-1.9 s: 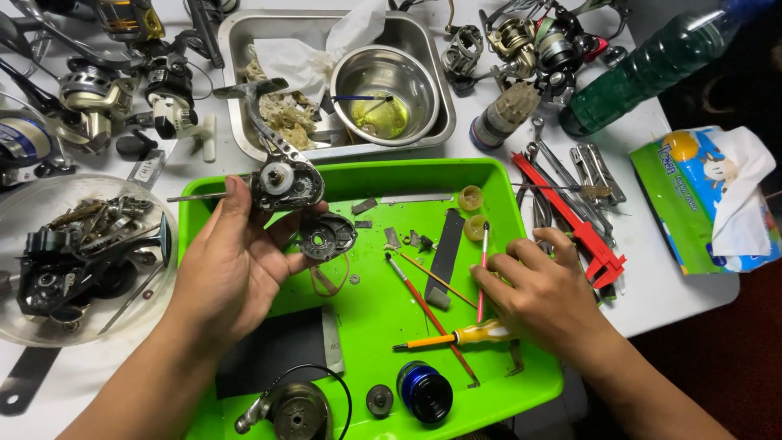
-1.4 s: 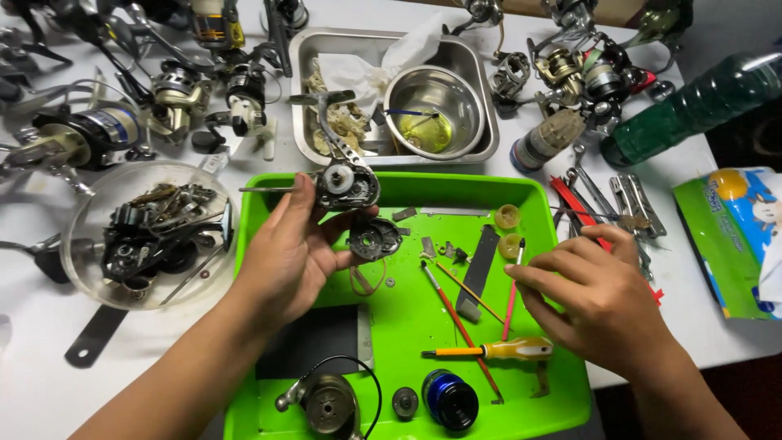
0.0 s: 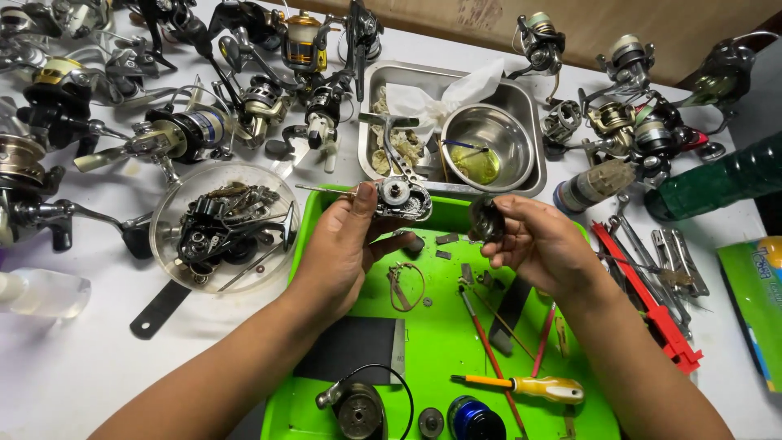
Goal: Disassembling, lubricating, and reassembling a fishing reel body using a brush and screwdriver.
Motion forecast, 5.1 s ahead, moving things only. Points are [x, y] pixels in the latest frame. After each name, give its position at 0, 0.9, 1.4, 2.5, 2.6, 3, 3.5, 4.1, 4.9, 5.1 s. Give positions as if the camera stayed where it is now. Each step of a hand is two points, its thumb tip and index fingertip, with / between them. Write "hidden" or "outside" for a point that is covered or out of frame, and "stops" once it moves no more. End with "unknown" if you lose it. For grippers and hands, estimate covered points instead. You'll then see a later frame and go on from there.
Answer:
fishing reel body with shaft and foot: [398, 197] [423, 223] [419, 222] [426, 229] [427, 228] [425, 229] [432, 228] [427, 235] stops
dark round reel side cover: [485, 221] [446, 222] [433, 223] [443, 236] [444, 236] [441, 238] [447, 235] hidden hidden hidden
left hand: [371, 185]/[399, 197] [412, 211]/[419, 204] [408, 212]/[419, 203] [422, 233]/[428, 203] [421, 232]/[427, 203] [429, 243]/[425, 207] [434, 252]/[413, 178] [437, 260]/[395, 169] [440, 264]/[394, 168] [441, 269]/[404, 184]
right hand: [503, 207]/[486, 211] [449, 244]/[459, 198] [430, 248]/[446, 202] [434, 251]/[438, 214] [437, 252]/[437, 214] [432, 254]/[434, 212] [449, 245]/[441, 209] [447, 258]/[448, 227] [452, 258]/[458, 230] [455, 257]/[456, 226]

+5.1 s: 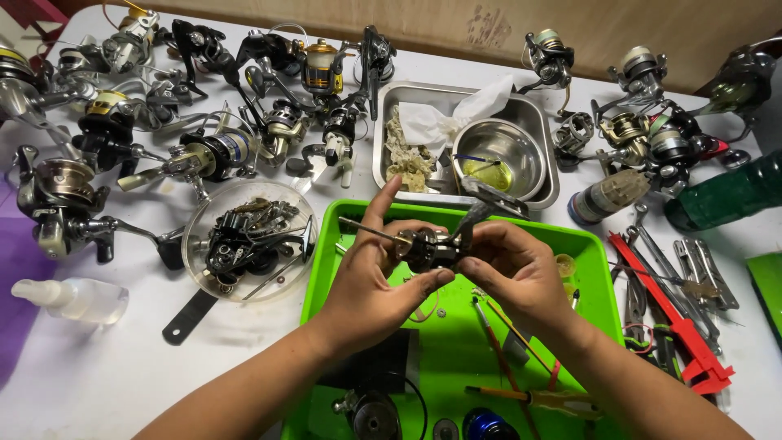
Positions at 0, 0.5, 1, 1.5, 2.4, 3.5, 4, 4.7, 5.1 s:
fishing reel body with shaft and foot: [437, 249] [441, 265] [440, 253] [442, 268] [446, 281] [450, 278] [447, 285] [448, 248] [445, 244]
left hand: [447, 279]/[411, 198] [460, 295]/[415, 188] [450, 281]/[434, 216] [457, 299]/[435, 204] [453, 295]/[457, 259] [459, 295]/[463, 256] [450, 299]/[459, 263] [439, 279]/[445, 224] [437, 269]/[437, 217]
right hand: [463, 268]/[463, 238] [472, 281]/[465, 257] [460, 272]/[451, 231] [467, 287]/[461, 245] [488, 297]/[467, 263] [473, 284]/[470, 280] [474, 291]/[485, 277] [475, 267]/[491, 233] [450, 269]/[460, 229]

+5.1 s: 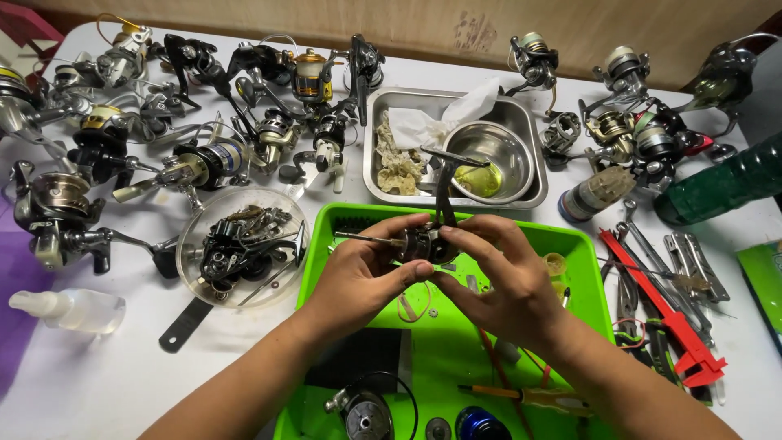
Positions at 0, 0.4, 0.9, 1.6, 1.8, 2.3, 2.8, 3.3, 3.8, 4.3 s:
fishing reel body with shaft and foot: [433, 243] [436, 252] [443, 266] [432, 264] [430, 257] [430, 262] [432, 261] [418, 245] [421, 240] [408, 224]
dark round reel side cover: hidden hidden hidden [446, 268] [444, 260] [448, 262] [447, 261] [438, 246] [457, 238] [461, 239]
left hand: [425, 268]/[425, 217] [433, 277]/[435, 225] [440, 297]/[444, 244] [437, 288]/[448, 244] [436, 279]/[444, 235] [441, 284]/[442, 235] [439, 285]/[437, 235] [434, 267]/[429, 215] [422, 248]/[424, 208] [384, 224]/[399, 186]
right hand: [439, 268]/[446, 228] [445, 265]/[451, 233] [441, 282]/[455, 245] [436, 291]/[446, 251] [435, 283]/[440, 240] [438, 287]/[439, 240] [440, 290]/[440, 217] [437, 273]/[436, 219] [451, 268]/[451, 218] [468, 263]/[455, 213]

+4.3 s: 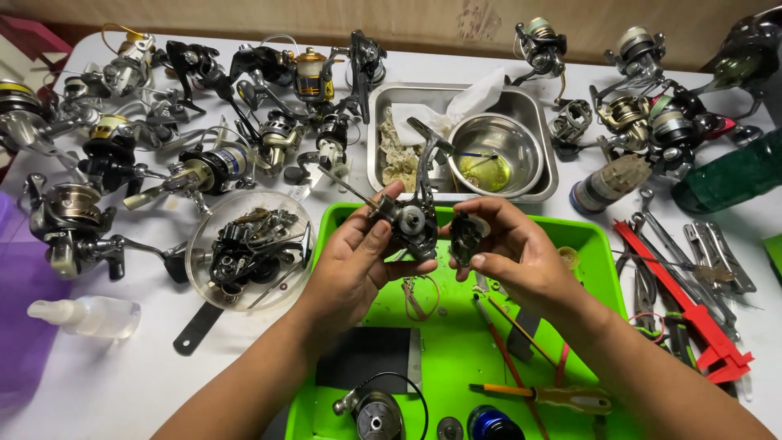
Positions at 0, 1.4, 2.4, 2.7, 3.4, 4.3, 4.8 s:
fishing reel body with shaft and foot: [412, 224] [417, 236] [439, 260] [440, 261] [439, 262] [469, 273] [442, 308]
dark round reel side cover: [466, 238] [440, 320] stops
left hand: [387, 225]/[402, 185] [390, 236]/[399, 189] [438, 282]/[445, 243] [438, 285]/[445, 246] [427, 265]/[434, 237] [425, 276]/[445, 237] [417, 299]/[458, 262]
right hand: [475, 262]/[460, 211] [469, 243]/[452, 228] [466, 274]/[465, 257] [464, 269]/[469, 254] [458, 270]/[452, 239] [488, 265]/[478, 257] [445, 288]/[440, 292]

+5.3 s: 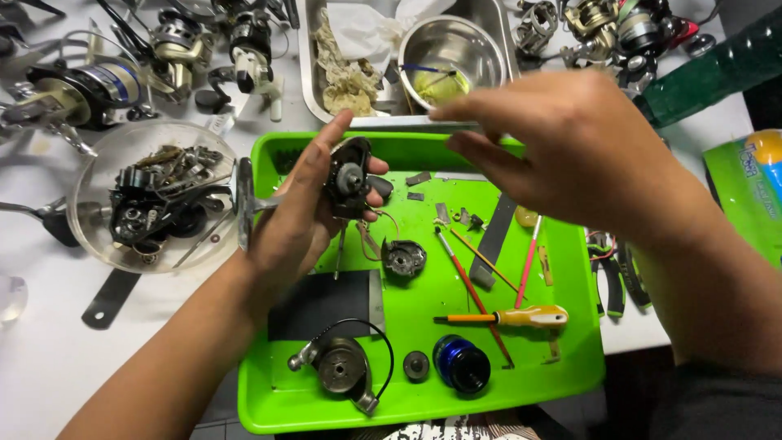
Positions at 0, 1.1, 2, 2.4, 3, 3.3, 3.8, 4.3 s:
fishing reel body with shaft and foot: [348, 181] [344, 179] [348, 182] [342, 180] [349, 185] [352, 189] stops
yellow and orange screwdriver: [502, 318] [535, 234] [427, 210] [428, 219] [443, 230] [442, 233] stops
left hand: [318, 148]/[346, 111] [321, 153]/[351, 117] [335, 159]/[355, 118] [347, 173]/[356, 122] [366, 191]/[363, 130] [374, 198]/[364, 130] [382, 203]/[368, 135] [380, 201]/[365, 132]
right hand: [452, 143]/[433, 120] [562, 258]/[535, 242] [460, 226]/[444, 197] [447, 228]/[431, 212] [462, 244]/[439, 219] [460, 245]/[436, 220] [453, 262]/[436, 223] [452, 260]/[434, 222]

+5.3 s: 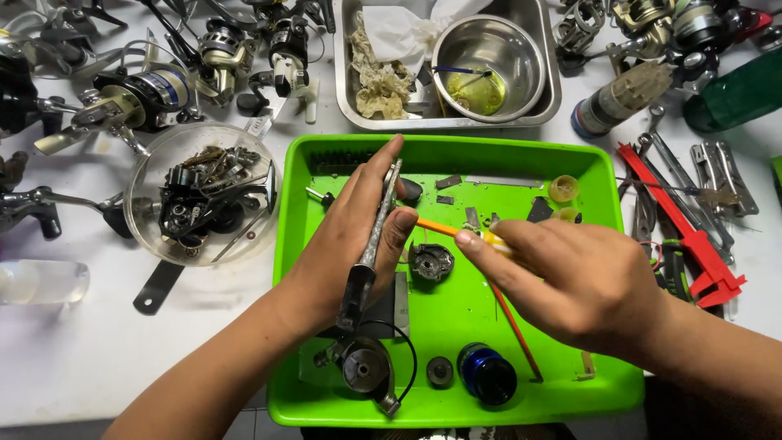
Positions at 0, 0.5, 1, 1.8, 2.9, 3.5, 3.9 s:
fishing reel body with shaft and foot: [385, 205] [389, 212] [397, 224] [411, 225] [420, 253] [435, 235] [437, 223]
yellow and orange screwdriver: [477, 238] [479, 253] [470, 257] [491, 264] [496, 263] [518, 227] [511, 213]
left hand: [411, 213]/[397, 139] [417, 223]/[406, 145] [425, 236]/[414, 154] [438, 248]/[409, 150] [447, 272]/[441, 202] [429, 276]/[452, 186] [422, 236]/[453, 184]
right hand: [490, 262]/[464, 239] [490, 261]/[455, 245] [493, 291]/[458, 254] [491, 288]/[466, 257] [456, 251]/[435, 234] [468, 216]/[455, 205] [461, 211]/[448, 185]

